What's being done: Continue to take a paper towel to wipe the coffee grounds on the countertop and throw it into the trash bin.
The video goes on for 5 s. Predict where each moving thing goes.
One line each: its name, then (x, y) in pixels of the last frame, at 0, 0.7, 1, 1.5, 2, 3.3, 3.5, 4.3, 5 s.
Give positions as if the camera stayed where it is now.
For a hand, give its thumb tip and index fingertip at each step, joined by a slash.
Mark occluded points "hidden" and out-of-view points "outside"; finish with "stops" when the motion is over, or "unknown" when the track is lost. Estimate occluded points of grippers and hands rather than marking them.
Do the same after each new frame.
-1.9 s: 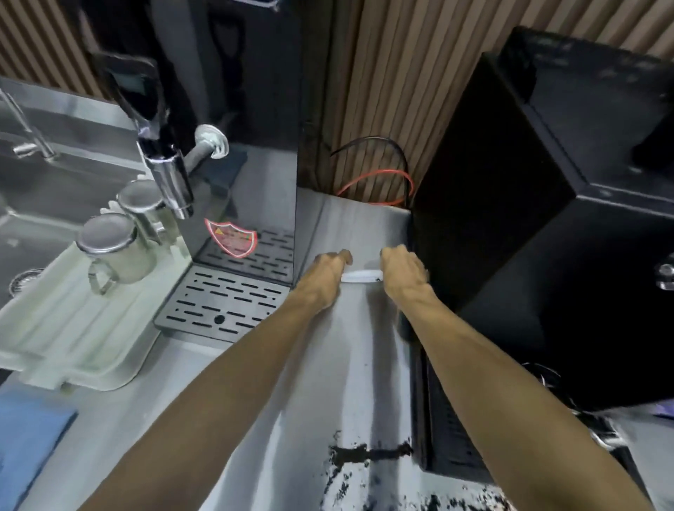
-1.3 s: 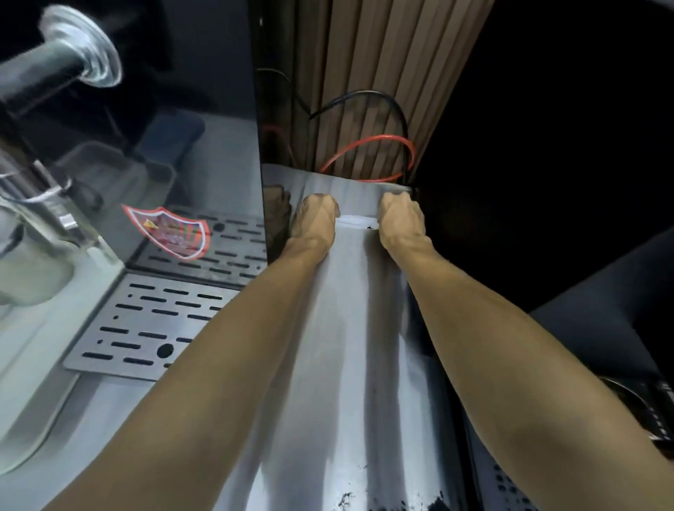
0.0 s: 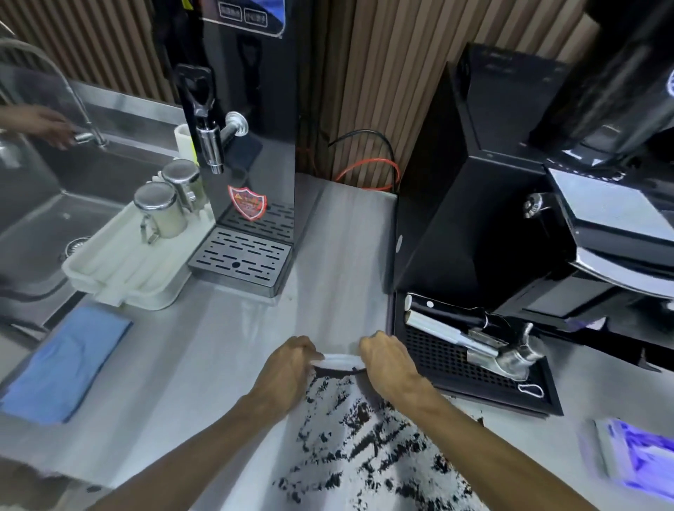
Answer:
white paper towel: (338, 362) (338, 370) (340, 374) (335, 367) (334, 385) (294, 418) (262, 448) (270, 482) (284, 472)
left hand: (304, 366)/(321, 361) (304, 377)/(319, 364) (307, 375)/(319, 367) (297, 371)/(308, 365) (299, 395)/(310, 388) (264, 453)/(269, 437) (234, 501)/(235, 478) outside outside
right hand: (377, 352)/(365, 350) (386, 349)/(367, 352) (381, 346)/(364, 347) (372, 352)/(361, 357) (377, 373)/(364, 373) (319, 377)/(310, 379) (289, 401)/(279, 409) (278, 427)/(273, 433) (287, 422)/(278, 419)

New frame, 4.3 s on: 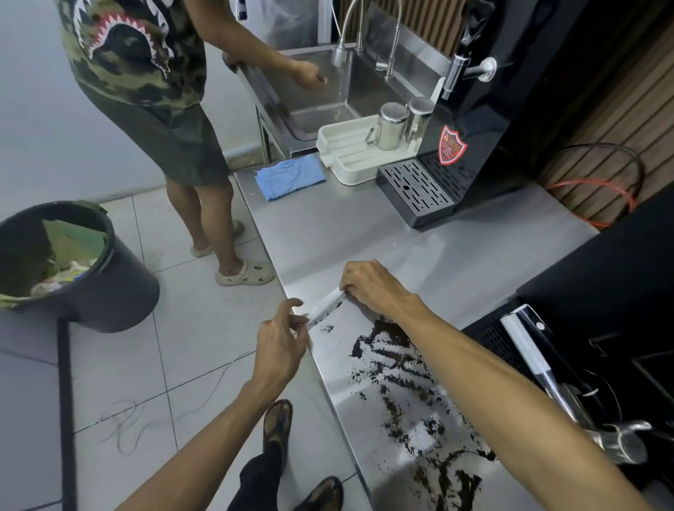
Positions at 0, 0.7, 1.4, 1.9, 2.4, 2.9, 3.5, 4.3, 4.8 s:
white paper towel: (324, 307) (335, 307) (337, 288) (329, 282) (355, 306) (380, 342) (395, 333) (399, 340) (402, 358)
left hand: (303, 327)/(302, 305) (313, 326)/(312, 307) (309, 307)/(317, 296) (309, 291)/(312, 292) (336, 320)/(339, 319) (354, 357)/(364, 356) (378, 336)/(377, 336) (378, 339)/(384, 332) (375, 359)/(381, 358)
right hand: (351, 290)/(345, 290) (358, 291)/(354, 285) (361, 277)/(355, 272) (353, 275)/(349, 273) (374, 304)/(371, 298) (404, 330)/(394, 328) (421, 325)/(416, 322) (441, 342)/(426, 344) (431, 366)/(422, 363)

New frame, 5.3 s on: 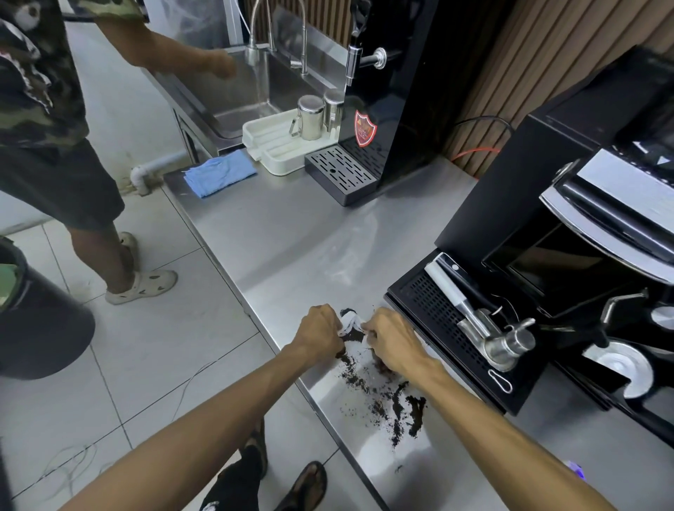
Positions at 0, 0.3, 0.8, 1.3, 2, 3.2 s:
white paper towel: (351, 325) (351, 325) (350, 322) (354, 331) (353, 331) (360, 340)
left hand: (330, 336)/(325, 332) (335, 336)/(338, 331) (350, 344)/(347, 336) (357, 333)/(355, 317) (341, 322)/(345, 332) (348, 325)/(359, 312)
right hand: (369, 333)/(365, 323) (358, 340)/(362, 324) (355, 337)/(355, 321) (357, 337)/(355, 319) (349, 331)/(354, 309) (350, 324)/(362, 318)

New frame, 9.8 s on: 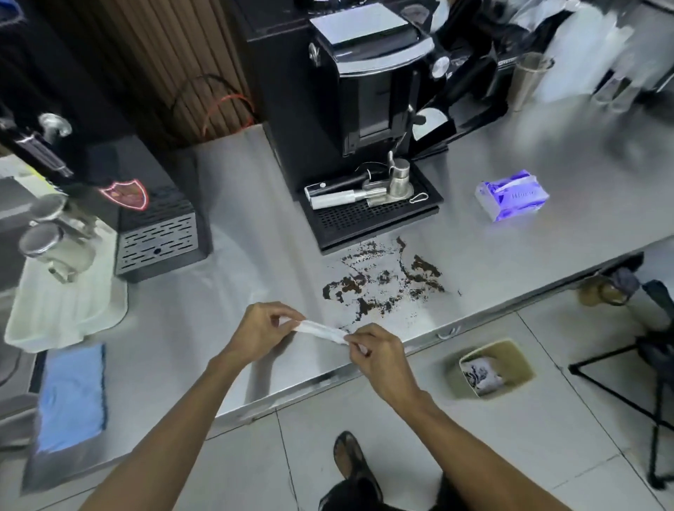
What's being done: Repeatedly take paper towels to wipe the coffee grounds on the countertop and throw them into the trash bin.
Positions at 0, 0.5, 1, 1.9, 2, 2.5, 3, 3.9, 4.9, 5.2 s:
white paper towel: (321, 332) (313, 343) (321, 322) (312, 293) (329, 288) (312, 297) (362, 304) (359, 302) (379, 314) (393, 308)
left hand: (297, 325)/(304, 321) (294, 334)/(299, 329) (300, 310)/(304, 306) (299, 289)/(306, 280) (315, 286)/(325, 276) (299, 289)/(305, 282) (337, 294)/(346, 289) (333, 293)/(339, 284) (346, 313)/(352, 302) (362, 302)/(364, 299)
right hand: (353, 347)/(348, 336) (333, 360)/(332, 357) (337, 337)/(338, 329) (320, 321)/(319, 312) (337, 316)/(338, 308) (327, 332)/(321, 315) (383, 329)/(379, 313) (376, 326)/(374, 310) (409, 330)/(404, 319) (424, 313)/(419, 310)

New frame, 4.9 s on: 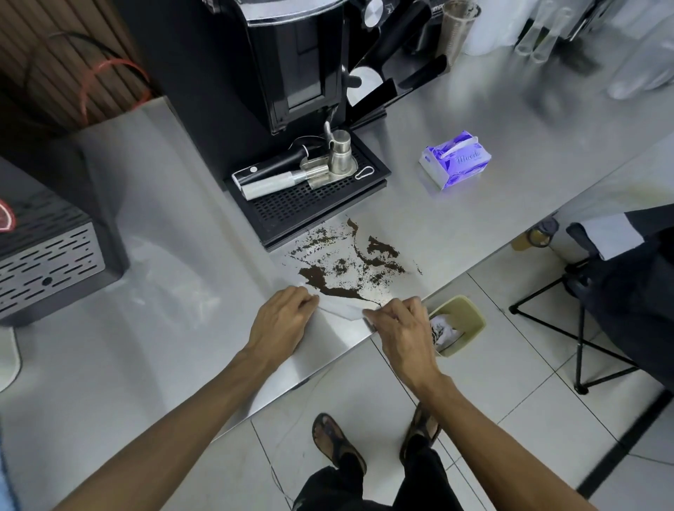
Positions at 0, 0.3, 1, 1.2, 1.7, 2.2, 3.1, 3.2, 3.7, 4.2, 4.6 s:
white paper towel: (341, 309) (355, 302) (379, 296) (391, 290) (385, 281) (361, 291) (348, 297) (349, 298) (367, 294) (367, 297) (398, 286)
left hand: (305, 314)/(310, 301) (321, 300)/(323, 296) (351, 310)/(349, 305) (364, 309)/(360, 307) (359, 302)/(356, 295) (339, 306)/(336, 300) (324, 297)/(327, 293) (326, 298)/(332, 291) (344, 298)/(343, 295) (347, 303)/(344, 300) (382, 295)/(382, 299)
right hand: (375, 320)/(369, 310) (389, 302)/(383, 299) (412, 287)/(403, 284) (422, 274)/(413, 274) (411, 264)/(403, 269) (388, 283)/(381, 280) (384, 297)/(380, 302) (380, 296)/(379, 302) (398, 295)/(389, 296) (388, 291)/(403, 283) (422, 273)/(421, 277)

